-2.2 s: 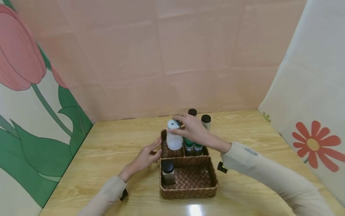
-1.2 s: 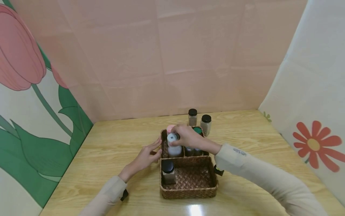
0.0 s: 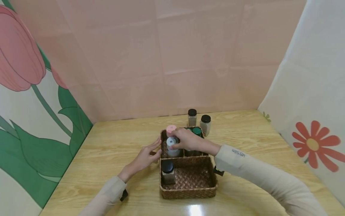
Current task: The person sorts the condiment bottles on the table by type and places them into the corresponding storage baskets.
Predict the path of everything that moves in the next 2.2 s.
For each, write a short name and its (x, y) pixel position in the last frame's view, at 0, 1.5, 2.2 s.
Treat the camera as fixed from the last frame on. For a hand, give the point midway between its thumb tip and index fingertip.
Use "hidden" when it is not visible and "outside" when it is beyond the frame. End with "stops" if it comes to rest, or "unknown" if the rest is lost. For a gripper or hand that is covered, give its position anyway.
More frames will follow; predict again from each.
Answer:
right hand: (178, 144) (186, 133) (196, 125)

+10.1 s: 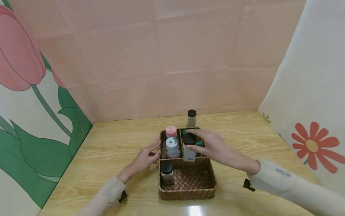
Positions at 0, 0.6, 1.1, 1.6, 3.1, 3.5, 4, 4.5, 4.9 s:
black-lidded spice jar: (189, 148) (186, 156) (183, 166) (183, 172) stops
right hand: (195, 139) (191, 150) (188, 160) (188, 167) (186, 166) (186, 163) (188, 160) (191, 155) (194, 144)

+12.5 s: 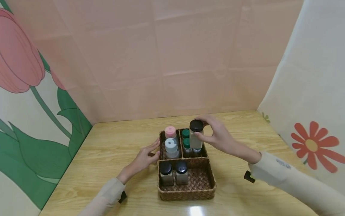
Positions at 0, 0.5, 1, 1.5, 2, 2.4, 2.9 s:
black-lidded spice jar: (196, 134) (197, 145) (197, 157) (199, 165) (199, 172) stops
right hand: (204, 126) (204, 138) (205, 151) (207, 160) (206, 166) stops

